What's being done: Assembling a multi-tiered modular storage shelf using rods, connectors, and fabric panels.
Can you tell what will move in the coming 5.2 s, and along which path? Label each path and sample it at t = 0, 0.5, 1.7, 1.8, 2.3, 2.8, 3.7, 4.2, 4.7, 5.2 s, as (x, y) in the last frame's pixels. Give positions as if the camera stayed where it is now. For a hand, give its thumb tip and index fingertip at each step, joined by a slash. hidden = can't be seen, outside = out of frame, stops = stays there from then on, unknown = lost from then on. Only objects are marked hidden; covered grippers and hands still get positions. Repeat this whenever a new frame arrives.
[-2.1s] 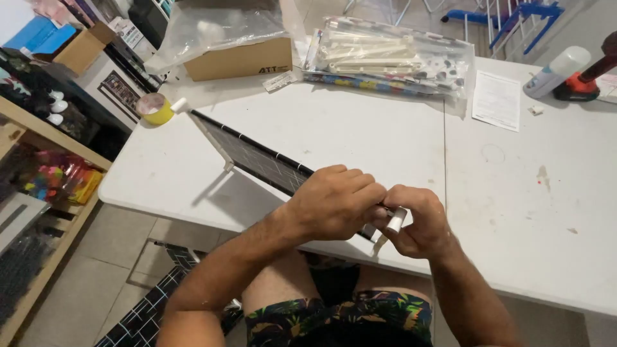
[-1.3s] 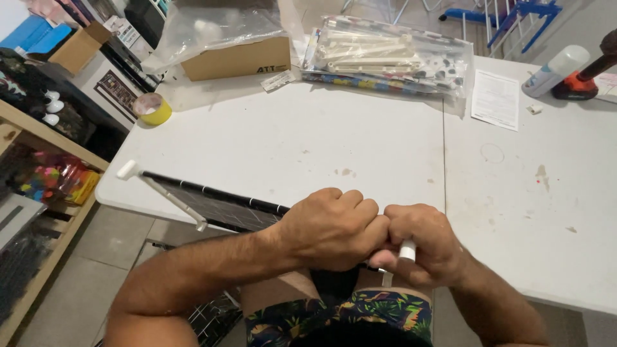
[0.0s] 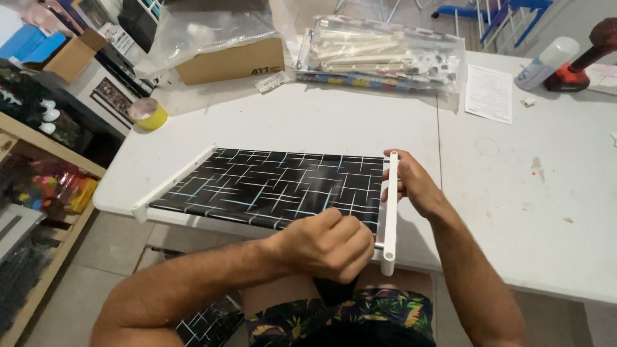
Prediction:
long black patterned fabric panel with grey underside: (275, 188) (295, 193) (277, 199) (226, 192) (299, 160) (271, 179) (262, 177) (287, 159) (292, 168) (262, 152)
white plastic connector bar: (391, 210) (404, 200) (369, 119) (372, 111) (406, 169) (417, 202) (451, 156) (424, 143) (399, 149) (390, 141)
white plastic connector bar: (176, 179) (192, 157) (166, 200) (161, 204) (221, 149) (185, 178) (172, 160) (212, 149) (224, 136) (182, 142)
left hand: (371, 244)/(357, 240) (393, 156)/(380, 132) (364, 147)/(344, 145) (375, 169)/(355, 165) (367, 148)/(362, 137) (410, 179)/(387, 168) (377, 179)/(343, 168) (387, 131)/(373, 131) (232, 137)/(222, 131) (186, 153)/(176, 158)
right hand: (402, 158)/(386, 152) (401, 159)/(403, 132) (399, 149)/(397, 169) (398, 144)/(378, 152) (406, 123)/(426, 76) (407, 199)/(403, 168) (482, 81)/(490, 98) (454, 168)/(459, 172) (397, 187)/(405, 175) (342, 163)/(349, 159)

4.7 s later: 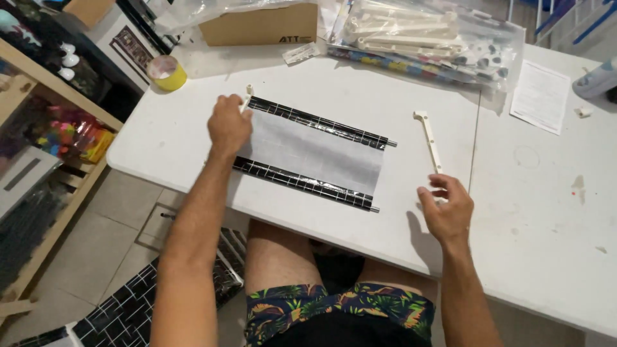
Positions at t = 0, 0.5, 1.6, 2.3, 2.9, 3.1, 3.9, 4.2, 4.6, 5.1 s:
long black patterned fabric panel with grey underside: (310, 154) (282, 134) (217, 126) (231, 117) stops
white plastic connector bar: (242, 111) (198, 112) hidden (124, 179) (254, 186) (261, 186) (236, 194) (223, 188) (203, 184) (183, 183)
long metal rod: hidden hidden hidden (251, 140) (380, 155) (393, 149) (363, 156) (365, 140) (335, 159) (395, 140)
long metal rod: hidden hidden hidden (248, 242) (350, 243) (357, 247) (328, 251) (321, 249) (299, 245) (298, 221)
left hand: (251, 113)/(241, 105) (201, 125)/(191, 129) unknown
right hand: (420, 189)/(431, 178) (363, 155)/(372, 151) (226, 162)/(230, 129) (310, 112)/(304, 125) (390, 152)/(413, 175) (391, 152)/(414, 162) (380, 153)/(390, 173) (377, 148)/(399, 153) (372, 164)/(384, 194) (395, 153)/(406, 162)

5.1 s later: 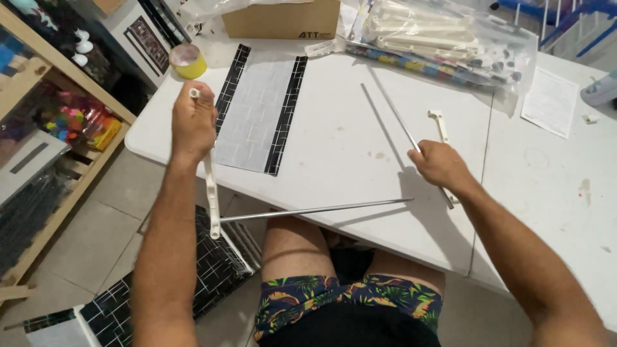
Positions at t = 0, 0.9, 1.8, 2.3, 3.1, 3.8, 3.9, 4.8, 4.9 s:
white plastic connector bar: (443, 140) (443, 140) (443, 140) (443, 140) (443, 140) (360, 117) (362, 113) (342, 90) (342, 90)
white plastic connector bar: (208, 166) (280, 76) (256, 108) (247, 112) (252, 110) (334, 115) (336, 114) (332, 94) (332, 94)
long metal rod: (410, 138) (392, 139) (384, 134) (316, 131) (297, 127) stops
long metal rod: (318, 209) (362, 165) (390, 131) (320, 133) (301, 128) stops
left hand: (202, 80)/(216, 97) (275, 125)/(276, 142) (259, 152)/(265, 166) (254, 154)/(259, 169) (256, 155)/(262, 163) (348, 153)/(335, 136) (342, 164)/(339, 140) (371, 189)/(371, 172) (340, 217)/(340, 210)
right hand: (410, 150)/(419, 160) (399, 168)/(409, 197) (389, 147)/(401, 148) (305, 147)/(319, 128) (438, 147)/(466, 134) (348, 150)/(359, 135) (346, 153)/(352, 141) (354, 121)/(364, 105) (356, 120)/(364, 108)

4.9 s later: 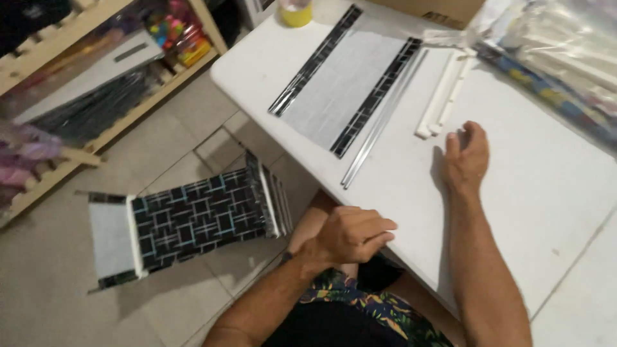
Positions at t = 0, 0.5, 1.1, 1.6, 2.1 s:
multi-tier black fabric shelf with white frame: (193, 222) (193, 222) (193, 223) (164, 229) (240, 188)
short black patterned fabric panel: (112, 241) (112, 241) (108, 245) (1, 257) (338, 154)
left hand: (396, 237)/(398, 229) (168, 227)/(153, 221) (105, 273)/(115, 260) (0, 256)/(19, 238) (188, 229)/(207, 110)
right hand: (452, 134)/(467, 124) (429, 175)/(441, 160) (267, 221)/(268, 210) (333, 229)/(320, 210) (435, 215)/(437, 215)

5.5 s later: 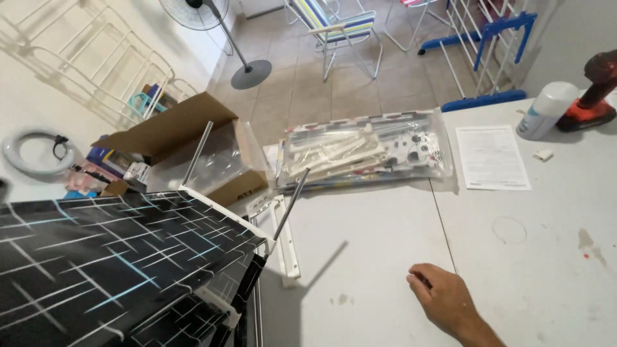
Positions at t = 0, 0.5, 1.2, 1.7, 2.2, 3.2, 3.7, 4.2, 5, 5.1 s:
multi-tier black fabric shelf with white frame: hidden hidden (256, 182) outside outside hidden outside outside outside outside
short black patterned fabric panel: hidden hidden (368, 138) outside (599, 343) outside (161, 303) (195, 260) stops
right hand: (412, 279)/(411, 280) (416, 273)/(416, 279) (490, 267)/(490, 269) outside (520, 221)/(554, 274) outside (167, 275)/(184, 279) (186, 279)/(204, 269) outside outside

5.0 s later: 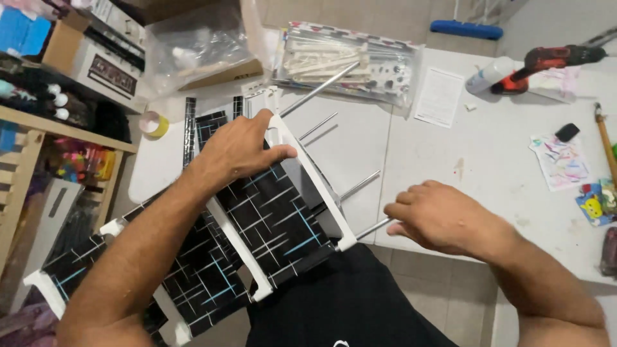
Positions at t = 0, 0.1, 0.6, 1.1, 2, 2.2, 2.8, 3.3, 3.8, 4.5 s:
multi-tier black fabric shelf with white frame: (212, 236) (213, 229) (171, 219) (176, 225) (177, 230) (175, 230) (173, 230) (173, 233) (201, 285) (234, 308)
short metal rod: (395, 218) (396, 207) (381, 207) (380, 212) (382, 203) (394, 179) (356, 150) (307, 84) (358, 139) (404, 187)
left hand: (300, 150)/(267, 129) (307, 143)/(276, 121) (344, 237)/(340, 213) (344, 235)/(338, 220) (351, 232)/(341, 221) (345, 231)/(338, 220) (336, 232)/(336, 219) (346, 232)/(329, 210) (317, 169)/(294, 158) (359, 201)/(338, 207)
right hand: (385, 235)/(393, 220) (370, 228)/(387, 219) (341, 228)/(362, 223) (351, 220)/(367, 216) (359, 216)/(364, 209) (383, 186)/(385, 182) (349, 150)/(344, 151) (300, 92)/(300, 88) (348, 138)/(352, 135) (372, 183)/(374, 177)

